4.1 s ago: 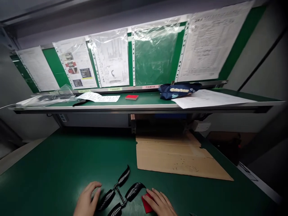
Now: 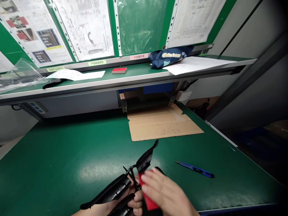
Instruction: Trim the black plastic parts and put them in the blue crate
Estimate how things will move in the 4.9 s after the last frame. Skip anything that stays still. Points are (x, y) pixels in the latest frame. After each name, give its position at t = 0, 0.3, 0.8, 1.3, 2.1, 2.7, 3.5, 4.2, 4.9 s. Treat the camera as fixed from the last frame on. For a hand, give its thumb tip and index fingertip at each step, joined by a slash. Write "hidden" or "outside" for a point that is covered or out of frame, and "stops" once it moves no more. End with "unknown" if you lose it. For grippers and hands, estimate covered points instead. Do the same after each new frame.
black plastic parts on a sprue: (131, 177) (128, 176) (127, 176) (126, 177) (130, 183) (130, 185) (129, 187) (125, 188) (125, 187)
red sanding pad: (148, 193) (153, 183) (144, 197) (151, 180) (163, 171) (153, 181) (162, 179) (156, 182) (168, 188)
left hand: (135, 178)/(137, 187) (138, 181)/(138, 189) (139, 185)/(134, 194) (136, 182)/(132, 194) (137, 173)/(136, 183) (138, 177)/(137, 186) (138, 183)/(134, 186) (133, 181)/(132, 190) (137, 174)/(148, 175)
right hand: (157, 197)/(147, 185) (162, 199)/(146, 185) (159, 205)/(143, 190) (158, 197)/(141, 187) (164, 173)/(160, 164) (159, 185)/(149, 181) (167, 185)/(160, 176) (161, 189)/(153, 181) (174, 196)/(167, 186)

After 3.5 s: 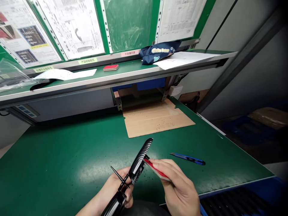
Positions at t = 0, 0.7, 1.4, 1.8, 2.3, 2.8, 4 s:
black plastic parts on a sprue: (126, 181) (122, 183) (121, 181) (121, 181) (121, 183) (131, 185) (142, 175)
red sanding pad: (156, 169) (151, 173) (161, 177) (158, 180) (163, 178) (163, 178) (140, 172)
left hand: (134, 176)/(131, 180) (130, 175)/(129, 183) (132, 167)/(144, 168) (132, 168)/(142, 166) (135, 169)/(144, 187) (137, 175)/(146, 181) (146, 176)/(144, 151)
right hand: (161, 175)/(154, 167) (156, 179)/(148, 171) (167, 183)/(160, 174) (163, 182)/(154, 180) (173, 184)/(164, 175) (169, 183)/(162, 183) (148, 179)/(144, 164)

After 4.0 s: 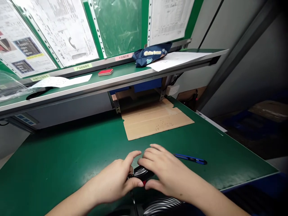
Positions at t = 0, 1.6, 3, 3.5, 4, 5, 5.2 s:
black plastic parts on a sprue: (140, 180) (96, 176) hidden hidden hidden hidden hidden
blue utility knife: (191, 159) (191, 159) (191, 159) (191, 159) (191, 159) (154, 183) (156, 177)
curved black plastic part: hidden hidden hidden hidden (109, 190) (128, 204) (128, 207)
left hand: (143, 181)/(141, 154) (83, 171)/(82, 182) unknown
right hand: (146, 183)/(141, 168) (108, 181)/(108, 169) unknown

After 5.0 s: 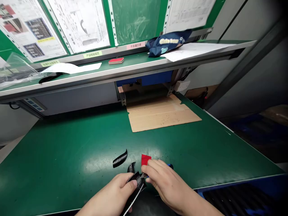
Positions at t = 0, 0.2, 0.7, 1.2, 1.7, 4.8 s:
blue utility knife: (160, 170) (161, 165) (160, 163) (154, 163) (164, 161) outside
curved black plastic part: (135, 185) (136, 186) (138, 183) (137, 177) (135, 179) outside
left hand: (136, 178)/(140, 183) (138, 179)/(143, 189) (140, 174)/(144, 184) (140, 167)/(142, 166) (137, 165)/(139, 162) unknown
right hand: (146, 178)/(142, 173) (140, 187)/(145, 171) (141, 176)/(150, 175) (153, 167)/(152, 171) (143, 173)/(150, 166) outside

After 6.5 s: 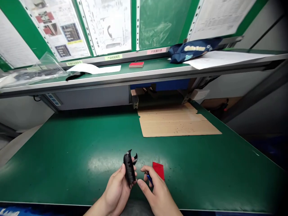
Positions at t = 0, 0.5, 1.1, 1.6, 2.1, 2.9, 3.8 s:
blue utility knife: (149, 178) (159, 174) (163, 174) (152, 176) (154, 176) (160, 176) (161, 185)
curved black plastic part: (129, 168) (129, 172) (132, 173) (133, 173) (132, 175) (131, 173) (134, 159)
curved black plastic part: (135, 159) (135, 159) (135, 159) (135, 159) (135, 159) (135, 159) (125, 164)
left hand: (125, 163)/(133, 160) (131, 183)/(127, 163) (134, 181)/(130, 166) (132, 179)/(129, 164) (135, 184)/(131, 169) (136, 179)/(132, 166) (135, 162)/(136, 157)
right hand: (140, 180)/(141, 173) (142, 193)/(141, 172) (142, 186)/(150, 184) (152, 189)/(148, 182) (152, 178)/(152, 188) (151, 172)/(153, 178) (147, 185)/(148, 177)

